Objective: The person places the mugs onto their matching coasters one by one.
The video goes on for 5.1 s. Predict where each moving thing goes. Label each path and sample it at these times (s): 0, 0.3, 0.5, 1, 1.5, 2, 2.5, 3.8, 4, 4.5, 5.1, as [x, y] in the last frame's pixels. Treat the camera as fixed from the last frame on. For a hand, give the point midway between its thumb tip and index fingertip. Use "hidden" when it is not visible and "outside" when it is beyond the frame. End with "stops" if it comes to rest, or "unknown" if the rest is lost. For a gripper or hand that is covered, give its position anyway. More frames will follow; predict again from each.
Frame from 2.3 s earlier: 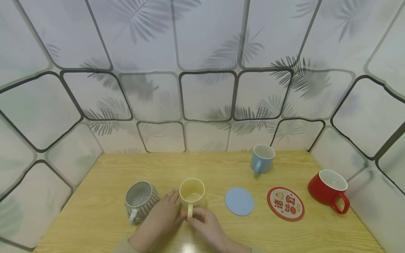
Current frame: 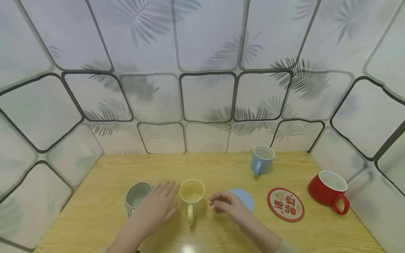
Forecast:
left hand: [180, 195] [182, 196] [184, 197] [191, 200] [198, 202] [206, 208] [211, 210] [227, 218] [228, 219] [229, 219] [232, 217]
right hand: [212, 201] [216, 196] [218, 195] [225, 192] [231, 189] [238, 185] [245, 182] [258, 176] [260, 176] [263, 175] [264, 175]

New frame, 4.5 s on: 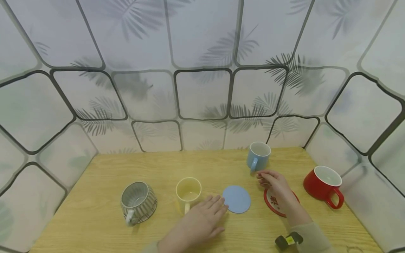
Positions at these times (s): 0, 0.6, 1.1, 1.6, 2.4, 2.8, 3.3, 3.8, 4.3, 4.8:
left hand: [226, 217] [229, 214] [229, 209] [230, 205] [229, 201] stops
right hand: [259, 172] [260, 171] [261, 169] [262, 168] [260, 166] [259, 165] [258, 164] [256, 164] [255, 164] [253, 162]

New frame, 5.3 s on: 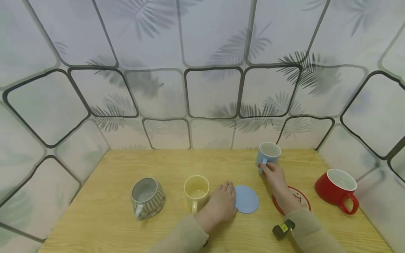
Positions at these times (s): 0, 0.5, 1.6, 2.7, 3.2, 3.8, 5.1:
light blue mug: [268, 156] [268, 156] [268, 157] [267, 158] [264, 159] [261, 162] [256, 171]
right hand: [260, 163] [260, 163] [260, 164] [261, 167] [258, 170] [255, 175] [253, 186]

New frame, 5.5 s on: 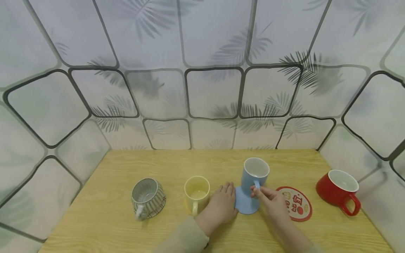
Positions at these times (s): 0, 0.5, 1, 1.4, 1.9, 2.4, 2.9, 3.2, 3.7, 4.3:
light blue mug: [254, 176] [253, 180] [251, 184] [249, 187] stops
right hand: [252, 191] [251, 195] [250, 200] [249, 202] [248, 204] stops

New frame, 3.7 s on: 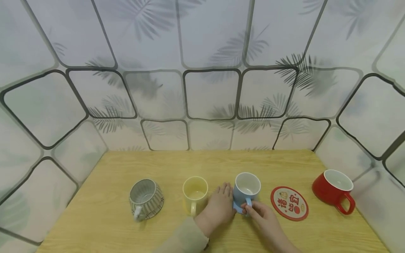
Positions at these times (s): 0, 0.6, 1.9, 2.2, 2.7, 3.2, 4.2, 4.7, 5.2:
left hand: [233, 199] [233, 201] [234, 201] [235, 201] [238, 201] [247, 202] [261, 210] [265, 215] [269, 217]
right hand: [243, 206] [244, 206] [253, 205] [255, 202] [261, 196] [270, 192] [289, 187] [300, 186] [308, 186]

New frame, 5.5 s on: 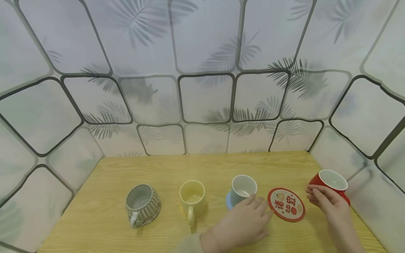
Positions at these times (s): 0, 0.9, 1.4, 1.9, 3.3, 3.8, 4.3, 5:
left hand: [271, 223] [277, 229] [279, 226] [282, 227] [283, 217] unknown
right hand: [309, 187] [332, 191] [343, 194] [349, 196] [356, 194] [354, 192] [352, 190] [349, 191]

